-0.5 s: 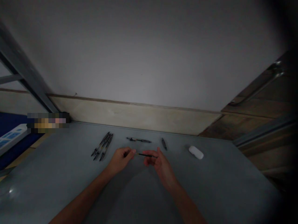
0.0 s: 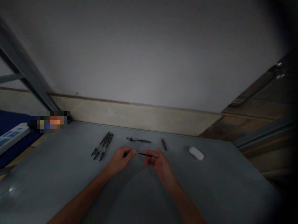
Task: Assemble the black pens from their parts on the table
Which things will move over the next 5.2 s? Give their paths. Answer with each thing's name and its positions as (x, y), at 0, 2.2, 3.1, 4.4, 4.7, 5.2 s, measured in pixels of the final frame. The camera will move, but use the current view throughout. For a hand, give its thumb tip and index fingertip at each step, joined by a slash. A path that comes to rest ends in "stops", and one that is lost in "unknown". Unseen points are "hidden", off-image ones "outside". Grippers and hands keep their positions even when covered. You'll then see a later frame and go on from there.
black pen barrel: (126, 153) (130, 157) (126, 155) (125, 152) (127, 154) (128, 156)
thin black ink refill: (146, 155) (138, 161) (135, 155) (135, 154) hidden hidden
black pen grip tip: (164, 144) (164, 144) (163, 144) (147, 154) (144, 159) (144, 158)
left hand: (138, 151)/(131, 158) (139, 162)/(135, 163) (138, 155)/(130, 161) (135, 155)/(134, 156) (138, 161)/(137, 159) (139, 161)/(141, 157)

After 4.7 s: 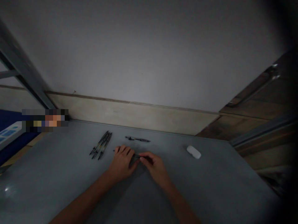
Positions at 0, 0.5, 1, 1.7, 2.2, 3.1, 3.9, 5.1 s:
black pen barrel: (125, 153) (126, 155) (128, 155) (127, 154) (127, 154) (129, 156) (129, 156) (153, 157)
black pen grip tip: (142, 157) (142, 157) (143, 159) (143, 158) (143, 158) (144, 161) (144, 161) (144, 168)
left hand: (136, 160)/(135, 158) (137, 159)/(139, 156) (138, 160)/(139, 157) (135, 156)/(137, 157) (135, 155)/(136, 158) (138, 160)/(140, 159) (137, 160)/(138, 160) (148, 171)/(140, 180)
right hand: (139, 156)/(138, 156) (142, 152)/(138, 156) (140, 154)/(136, 156) (139, 157)/(139, 161) (139, 158)/(140, 163) (140, 155)/(144, 167) (140, 155)/(145, 167) (160, 145)/(153, 156)

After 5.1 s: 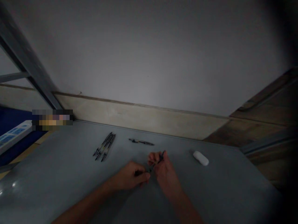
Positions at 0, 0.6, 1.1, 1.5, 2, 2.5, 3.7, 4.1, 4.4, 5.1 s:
black pen barrel: (158, 162) (163, 163) (173, 161) (171, 160) stops
black pen grip tip: (148, 173) (148, 173) (157, 166) (154, 165) stops
left hand: (152, 176)/(143, 185) (149, 162)/(143, 183) (135, 144)/(134, 154) (136, 145)/(134, 155) (137, 146)/(134, 155) (138, 146)/(135, 155) (138, 148)/(135, 157) stops
right hand: (166, 150)/(158, 160) (168, 150)/(171, 164) (179, 150)/(181, 161) (177, 151)/(179, 162) (177, 151)/(179, 162) (177, 151)/(178, 162) (179, 151)/(180, 162) (180, 151)/(180, 162) (178, 151)/(178, 162) (177, 151)/(177, 162)

